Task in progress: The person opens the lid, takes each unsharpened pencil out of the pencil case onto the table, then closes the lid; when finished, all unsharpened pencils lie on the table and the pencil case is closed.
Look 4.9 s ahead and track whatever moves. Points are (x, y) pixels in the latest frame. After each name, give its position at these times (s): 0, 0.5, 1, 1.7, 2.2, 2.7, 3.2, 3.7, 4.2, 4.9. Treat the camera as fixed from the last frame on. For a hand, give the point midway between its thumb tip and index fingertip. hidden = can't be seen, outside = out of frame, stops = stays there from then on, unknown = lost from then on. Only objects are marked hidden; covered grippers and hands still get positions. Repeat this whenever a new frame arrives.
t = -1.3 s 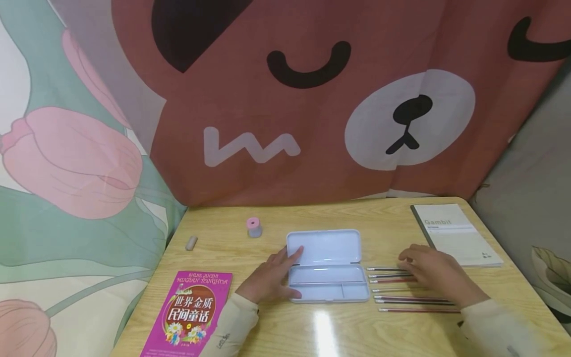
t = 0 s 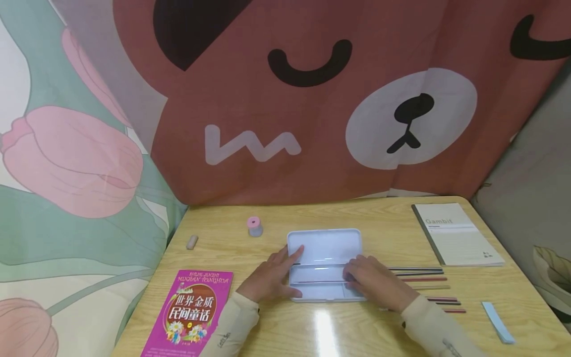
pink unsharpened pencil: hidden (328, 281) (342, 273) (407, 283) (409, 287) (411, 291) stops
right hand: (348, 283) (349, 284) (364, 275) (434, 287) (433, 288) (429, 287) (390, 264) (349, 266) (343, 271) (343, 271)

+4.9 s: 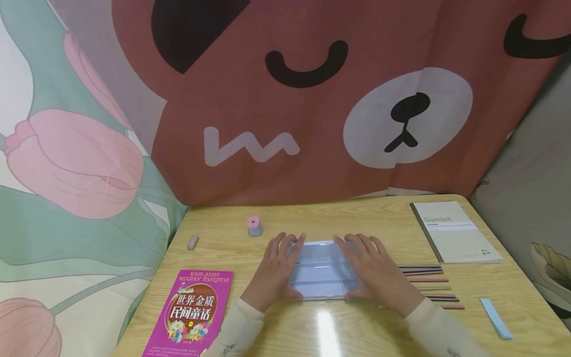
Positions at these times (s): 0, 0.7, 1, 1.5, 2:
left hand: (306, 269) (319, 264) (319, 263) (325, 272) (327, 275)
right hand: (342, 269) (331, 279) (328, 278) (327, 283) (326, 287)

